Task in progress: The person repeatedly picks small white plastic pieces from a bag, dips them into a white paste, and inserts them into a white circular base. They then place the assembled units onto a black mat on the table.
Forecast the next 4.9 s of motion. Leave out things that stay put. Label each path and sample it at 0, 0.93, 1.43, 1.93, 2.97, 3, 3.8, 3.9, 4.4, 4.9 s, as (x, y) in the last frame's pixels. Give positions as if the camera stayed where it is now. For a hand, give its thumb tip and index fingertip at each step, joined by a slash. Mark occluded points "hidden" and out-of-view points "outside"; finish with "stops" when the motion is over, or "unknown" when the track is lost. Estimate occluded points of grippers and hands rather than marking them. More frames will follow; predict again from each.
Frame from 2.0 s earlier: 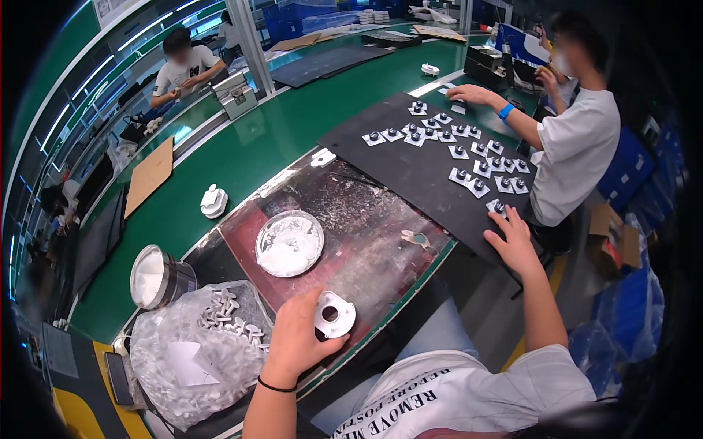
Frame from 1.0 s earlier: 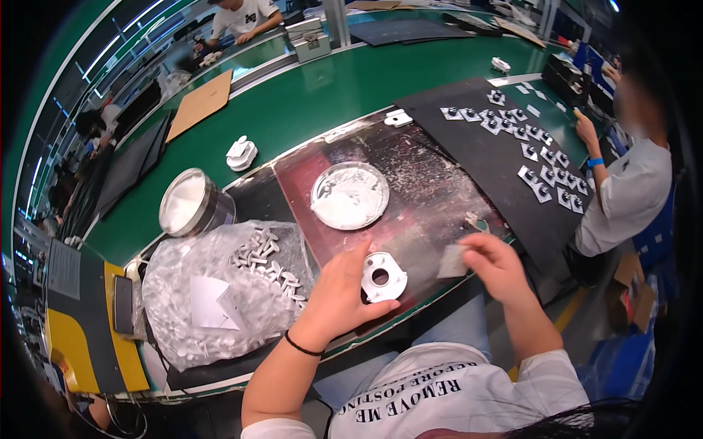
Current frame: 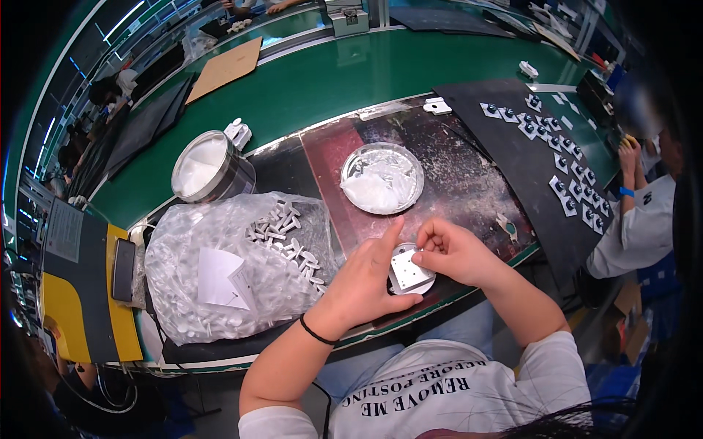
small white plastic pin: hidden hidden (330, 234) (370, 243) (408, 178) (408, 178) (437, 200) (436, 203) (445, 206) (410, 238)
left hand: (414, 298)/(400, 214) (305, 248)/(304, 233) (325, 218)/(324, 201) (361, 232)/(351, 207) (360, 235)/(352, 209) (360, 236)/(352, 209) (356, 235)/(352, 212) (355, 235)/(352, 212) (363, 241)/(357, 212) (412, 298)/(384, 206)
right hand: (414, 259)/(417, 247) (461, 248)/(466, 239) (422, 247)/(423, 232) (392, 238)/(387, 219) (411, 176)/(412, 175) (411, 177)/(412, 175) (446, 201)/(434, 198) (447, 205)/(434, 199) (445, 215)/(431, 206) (411, 245)/(401, 235)

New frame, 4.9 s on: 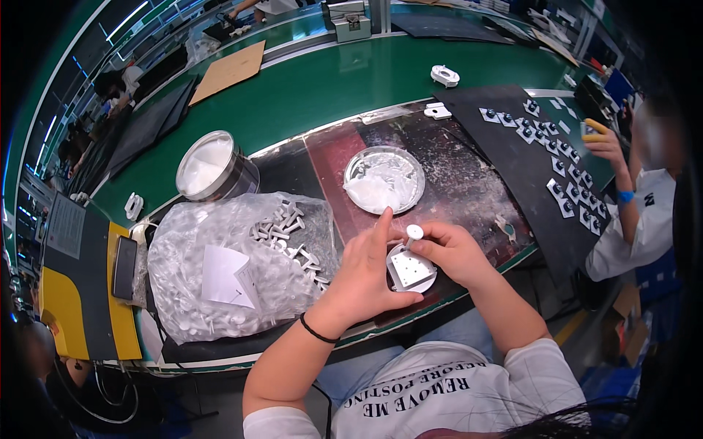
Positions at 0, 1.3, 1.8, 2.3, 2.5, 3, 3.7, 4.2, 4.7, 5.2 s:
white circular base: (412, 270) (376, 170) (294, 100) stops
square plate with black lens: (412, 268) (377, 165) (292, 92) (292, 92) (292, 92) (292, 92) (292, 92) (292, 92) (292, 92) hidden
small white plastic pin: (414, 233) (362, 144) (289, 85) (289, 85) (289, 85) (289, 85) (289, 85) (289, 85) (289, 85) hidden
white circular base: (444, 76) (444, 76) (444, 76) (381, 59) (362, 206) (431, 276) stops
square plate with black lens: (556, 188) (556, 188) (556, 188) (556, 188) (556, 188) (556, 188) (548, 183) (532, 190) (532, 193) (530, 199)
left hand: (414, 297)/(387, 206) (365, 242)/(305, 176) (334, 222)/(313, 178) (345, 222)/(320, 174) (388, 267)/(348, 188) (410, 301)/(402, 225) (408, 300)/(406, 231) (408, 301)/(408, 232) (408, 301)/(409, 234) (409, 301)/(413, 236)
right hand: (412, 245)/(403, 235) (401, 161)/(395, 155) (359, 94)/(360, 96) (387, 99)/(387, 97) (403, 220)/(401, 214) (515, 240)/(521, 218) (532, 218)/(541, 199) (547, 217)/(540, 208) (548, 213)/(543, 209) (533, 227)/(530, 215)

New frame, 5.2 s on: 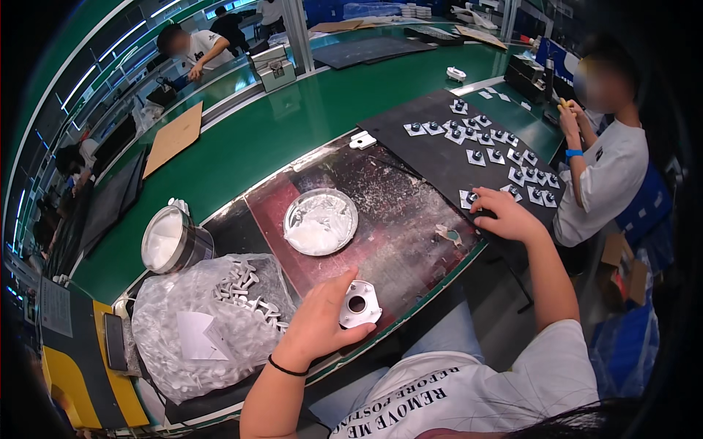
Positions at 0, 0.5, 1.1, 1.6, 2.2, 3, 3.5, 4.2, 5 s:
square plate with black lens: (469, 199) (462, 213) (437, 244) (365, 296) stops
left hand: (369, 327)/(354, 268) (370, 327)/(358, 273) (379, 326)/(349, 261) (376, 321)/(340, 255) (377, 321)/(342, 256) (377, 319)/(342, 253) (377, 320)/(342, 257) (272, 299)/(270, 280) (252, 287)/(253, 280)
right hand: (481, 223)/(476, 213) (471, 231)/(469, 218) (446, 233)/(440, 229) (368, 285)/(364, 270) (368, 284)/(370, 274) (385, 264)/(383, 250) (373, 338)/(363, 301) (395, 313)/(384, 281) (414, 276)/(410, 270)

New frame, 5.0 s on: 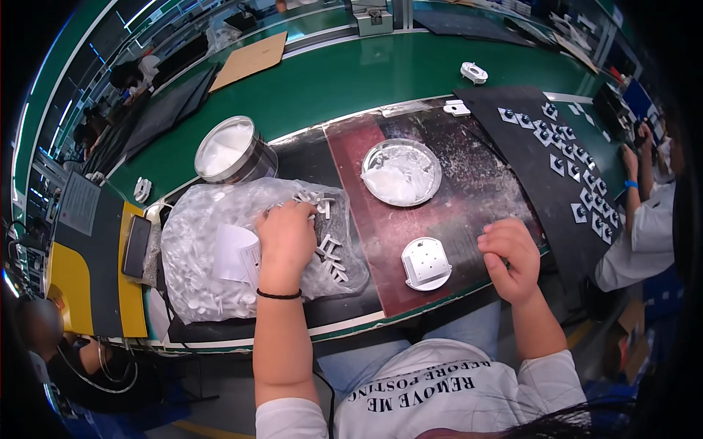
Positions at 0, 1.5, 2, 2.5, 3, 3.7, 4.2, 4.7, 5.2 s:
white circular base: (426, 264) (426, 264) (426, 264) (426, 264) (426, 264) (427, 263) (427, 248) (378, 90) (340, 87)
square plate with black lens: (426, 261) (426, 261) (426, 261) (426, 261) (426, 261) (427, 260) (426, 249) (376, 81) (339, 81)
small white plastic pin: hidden (417, 153) (418, 159) (423, 158) (435, 220) (427, 236) (419, 226) (373, 73) (340, 75)
white circular base: (473, 72) (473, 72) (473, 72) (473, 72) (473, 72) (473, 72) (473, 72) (473, 72) (267, 94)
left hand: (308, 220)/(310, 213) (398, 241)/(398, 209) (401, 243)/(399, 217) (401, 243)/(399, 218) (422, 299)/(413, 207) (422, 294)/(412, 204) (423, 286)/(390, 194) (408, 248)/(417, 205) (403, 248)/(415, 201)
right hand: (485, 256)/(484, 248) (420, 158)/(421, 154) (421, 165)/(424, 162) (428, 160)/(428, 157) (435, 236)/(428, 225) (433, 251)/(426, 233) (447, 240)/(435, 221) (397, 87)/(396, 89) (325, 107)/(323, 93)

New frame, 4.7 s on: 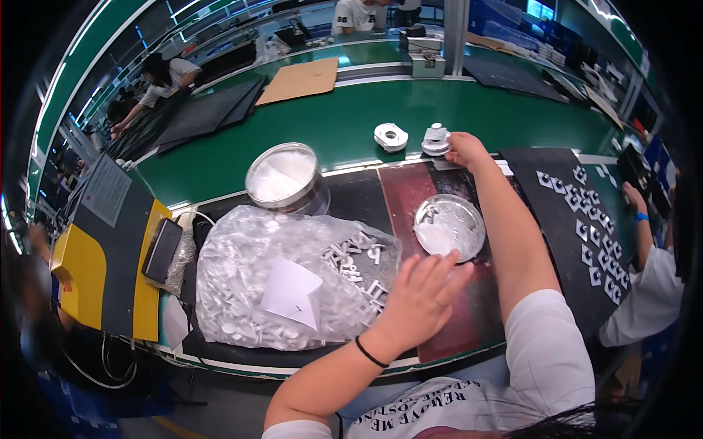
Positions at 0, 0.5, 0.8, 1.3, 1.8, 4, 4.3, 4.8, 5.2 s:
white circular base: (436, 143) (412, 140) stops
square plate with black lens: (436, 134) (413, 134) (413, 134) (413, 134) (413, 134) hidden hidden hidden hidden
small white plastic pin: (436, 126) (413, 126) (413, 126) (413, 126) (413, 126) hidden hidden hidden hidden
white circular base: (390, 136) (369, 138) (369, 134) (454, 303) (450, 320) stops
square plate with black lens: (593, 274) (593, 274) (593, 274) (593, 274) (593, 275) (577, 286) (575, 289) (569, 295) (565, 298)
left hand: (448, 301)/(467, 265) (444, 300)/(467, 262) (439, 289)/(446, 247) (461, 329)/(459, 263) (455, 345)/(466, 281) stops
right hand: (446, 138)/(445, 139) (377, 147)/(376, 132) (372, 158)/(375, 143) (477, 327)/(462, 300) (582, 295)/(594, 279) (588, 299)/(591, 266) (570, 316)/(583, 295) (557, 317)/(566, 302) (561, 317)/(565, 310)

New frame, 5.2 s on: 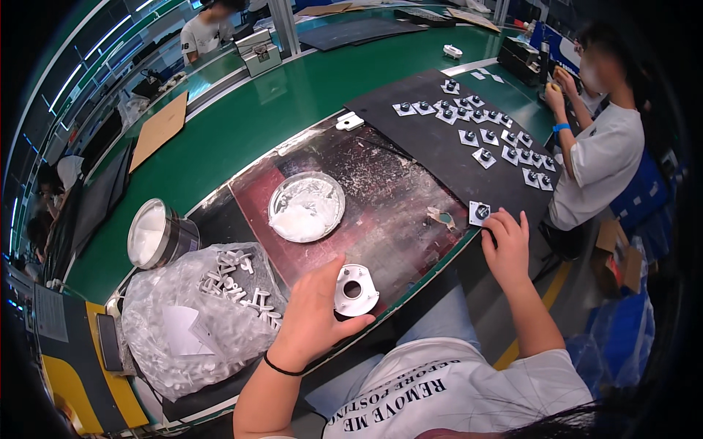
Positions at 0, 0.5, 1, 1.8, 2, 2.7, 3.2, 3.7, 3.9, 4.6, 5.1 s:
square plate with black lens: (480, 213) (479, 211) (483, 218) (334, 282) (333, 288) (331, 288) (331, 285) (332, 284) (337, 285) (341, 296) (328, 289)
right hand: (487, 234)/(487, 224) (471, 234)/(472, 211) (491, 229)/(488, 214) (365, 268)/(363, 257) (363, 279)/(359, 265) (364, 282)/(361, 272) (362, 281)/(360, 270) (361, 281)/(360, 271) (364, 282)/(361, 270) (389, 267)/(378, 243) (372, 332)/(357, 300)

